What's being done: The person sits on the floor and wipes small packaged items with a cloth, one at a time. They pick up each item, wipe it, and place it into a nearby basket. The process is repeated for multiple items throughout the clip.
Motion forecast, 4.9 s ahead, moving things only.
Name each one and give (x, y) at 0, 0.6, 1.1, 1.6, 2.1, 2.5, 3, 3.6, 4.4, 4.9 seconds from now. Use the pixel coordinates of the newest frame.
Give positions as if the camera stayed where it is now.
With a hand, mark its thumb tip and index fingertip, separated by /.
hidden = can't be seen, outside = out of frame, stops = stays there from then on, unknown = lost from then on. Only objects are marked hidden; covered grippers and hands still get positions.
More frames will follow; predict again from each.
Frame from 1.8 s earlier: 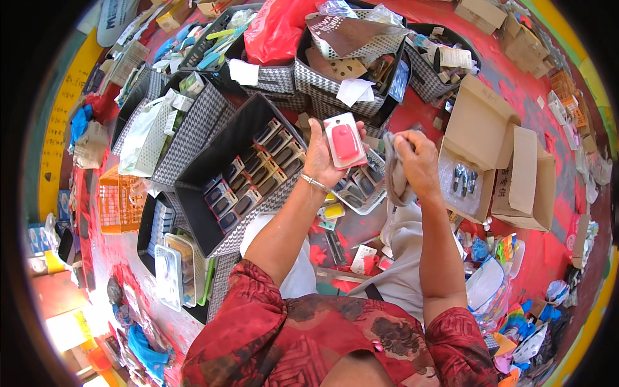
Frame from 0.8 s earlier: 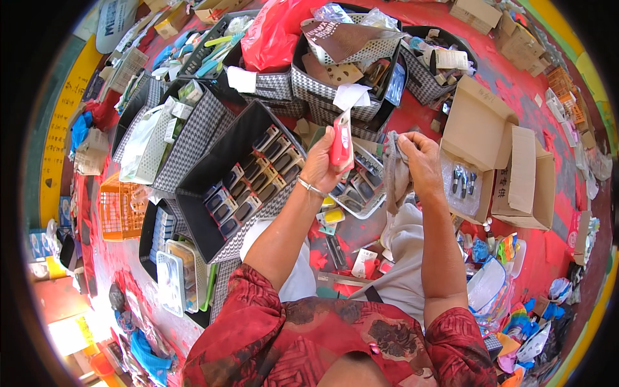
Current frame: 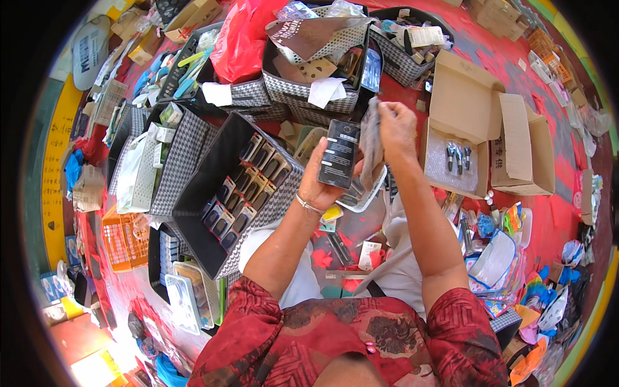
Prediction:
grey wiping cloth: (370, 143) (322, 159) (388, 131) (352, 155) (330, 160) (371, 125) (386, 148) (387, 143) (380, 177) (405, 157)
pink item in blister pack: (339, 154) (322, 153) (326, 150) (341, 170) (334, 175) (341, 162) (328, 153) (339, 165) (337, 135) (337, 143)
left hand: (321, 138)/(348, 140) (309, 136)/(332, 132) (303, 131)/(335, 126) (330, 142)/(348, 143) (324, 141)/(340, 141) (328, 139)/(352, 141) (308, 131)/(337, 129) (337, 167)/(350, 135) (306, 130)/(320, 124) (343, 151)/(343, 134)
right hand: (378, 105)/(377, 109) (325, 151)/(326, 151) (403, 94)/(396, 96) (361, 128)/(360, 123) (331, 153)/(334, 140) (379, 109)/(384, 104) (391, 111)/(389, 114) (391, 107)/(398, 105) (365, 138)/(359, 142) (390, 119)/(390, 120)

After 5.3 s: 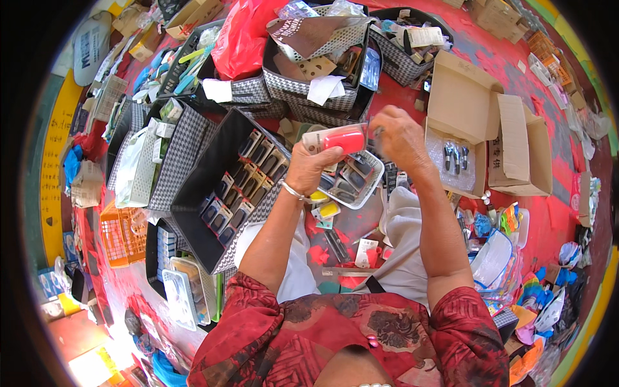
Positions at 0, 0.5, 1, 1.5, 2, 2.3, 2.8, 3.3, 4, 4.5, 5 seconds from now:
grey wiping cloth: (379, 141) (389, 147) (326, 164) (388, 130) (386, 151) (393, 166) (387, 163) (368, 162) (404, 154) (415, 158) (413, 163)
pink item in blister pack: (337, 141) (331, 138) (335, 136) (340, 137) (345, 140) (358, 139) (354, 115) (278, 127) (266, 340) (288, 325) (296, 327)
left hand: (341, 150)/(340, 134) (328, 140)/(332, 134) (316, 138)/(334, 138) (316, 132)/(334, 128) (327, 129)/(346, 128) (331, 126)/(353, 131) (299, 118)/(330, 121) (285, 125)/(289, 115) (273, 347)/(261, 346) (291, 326)/(284, 318) (295, 335)/(292, 326)
right hand: (381, 128)/(376, 124) (389, 118)/(388, 113) (335, 162)/(328, 159) (397, 101)/(396, 97) (384, 113)/(380, 115) (382, 121)/(378, 129) (385, 111)/(381, 117) (360, 117)/(356, 120) (395, 119)/(390, 126) (407, 123)/(399, 130) (404, 126)/(397, 136)

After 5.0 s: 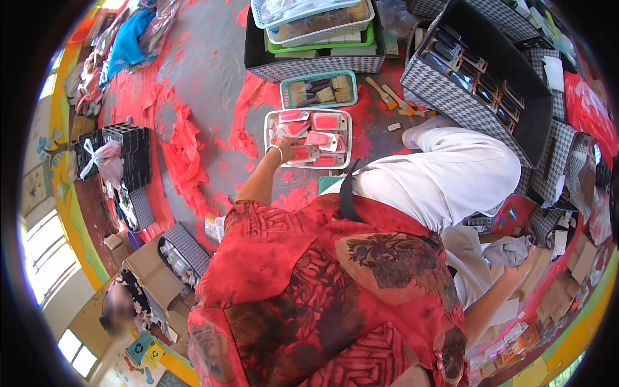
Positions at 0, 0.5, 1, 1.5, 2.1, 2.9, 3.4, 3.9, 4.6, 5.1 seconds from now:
grey wiping cloth: (507, 252) (507, 255) (520, 261) (547, 209) (547, 206) (537, 234) (530, 251) (545, 253) (550, 238) (541, 209)
pink item in blister pack: hidden hidden hidden hidden hidden hidden (556, 209) (542, 201) (538, 216) (538, 198)
left hand: (292, 155)/(300, 146) (285, 141)/(282, 118) (500, 75)/(506, 67) (545, 194)/(544, 205) (556, 199)/(549, 211) (551, 172)/(547, 165) (559, 175)/(548, 191) (557, 182)/(552, 202) (555, 199)/(545, 219) (549, 186)/(544, 203)
right hand: (532, 246)/(526, 240) (531, 260)/(527, 252) (536, 280)/(533, 275) (543, 208)/(551, 203) (551, 208)/(547, 208) (488, 199)/(488, 199) (540, 243)/(543, 227) (560, 264)/(560, 258) (562, 243)/(559, 241) (537, 214)/(541, 211)

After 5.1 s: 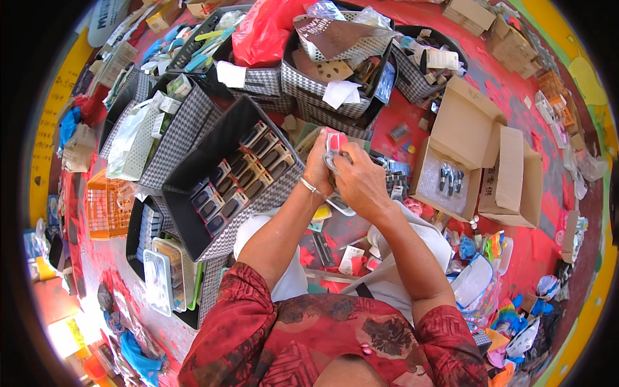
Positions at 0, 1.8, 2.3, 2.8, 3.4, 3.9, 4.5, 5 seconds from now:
grey wiping cloth: (333, 164) (346, 166) (339, 162) (346, 147) (352, 168) (357, 160) (386, 151) (344, 170)
left hand: (322, 131)/(346, 136) (334, 136)/(352, 140) (330, 137)/(345, 134) (343, 143)/(360, 145) (319, 124)/(336, 129) (335, 130)/(351, 130) (320, 125)/(355, 139) (326, 133)/(350, 146)
right hand: (338, 172)/(337, 162) (356, 165)/(357, 158) (348, 165)/(347, 156) (359, 143)/(364, 138) (350, 140)/(354, 147) (353, 142)/(359, 145) (395, 124)/(392, 125) (345, 170)/(345, 160)

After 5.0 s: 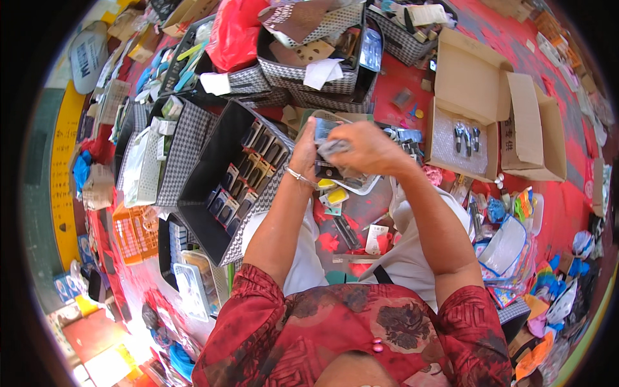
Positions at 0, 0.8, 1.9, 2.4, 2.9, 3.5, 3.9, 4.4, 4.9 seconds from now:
grey wiping cloth: (334, 151) (357, 147) (376, 92) (375, 90) (364, 102) (373, 118) (393, 136) (415, 139) (413, 134)
pink item in blister pack: (326, 141) (324, 128) (315, 114) (309, 124) (329, 133) (202, 284) (282, 325) (289, 316) hidden
left hand: (313, 117)/(342, 125) (294, 115)/(312, 113) (307, 122)/(310, 110) (284, 128)/(301, 121) (317, 135)/(323, 125) (198, 296)/(195, 286) (278, 332)/(275, 330) (291, 309)/(284, 309) (270, 297)/(252, 290)
right hand: (335, 151)/(333, 140) (342, 152)/(352, 131) (362, 99)/(369, 87) (374, 99)/(378, 89) (352, 98)/(359, 90) (365, 80)/(370, 80) (385, 106)/(384, 110) (413, 112)/(406, 120) (426, 106)/(410, 114)

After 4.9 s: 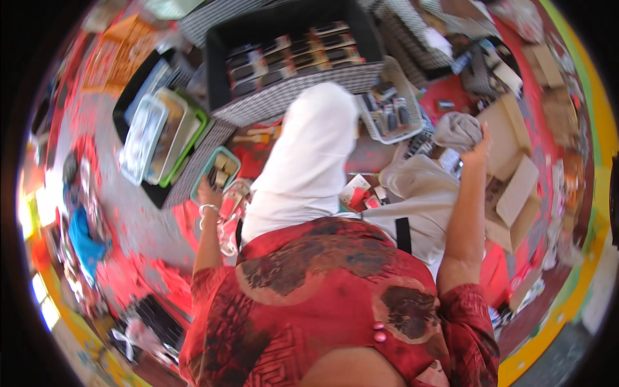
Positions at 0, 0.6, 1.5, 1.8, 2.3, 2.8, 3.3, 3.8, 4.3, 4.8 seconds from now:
grey wiping cloth: (458, 132) (485, 130) (422, 128) (405, 128) (453, 132) (434, 108) (455, 111) (452, 80) (440, 66) (449, 67)
dark grey item in blister pack: hidden hidden hidden hidden (451, 95) (433, 72) (427, 62) (438, 94) (419, 90) (433, 87)
left hand: (219, 189)/(205, 172) (430, 50)/(428, 50) (431, 62)/(430, 59) (434, 68)/(436, 67) (444, 63)/(452, 93) (434, 55)/(442, 68) (428, 49)/(436, 67) (443, 69)/(452, 90) (422, 55)/(440, 83) (432, 48)/(450, 83)
right hand: (481, 123)/(467, 117) (514, 134)/(510, 130) (378, 124)/(377, 126) (405, 105)/(405, 105) (469, 100)/(467, 100) (454, 76)/(449, 79) (483, 85)/(471, 89) (457, 74)/(466, 69) (436, 79)/(442, 68) (451, 85)/(454, 74)

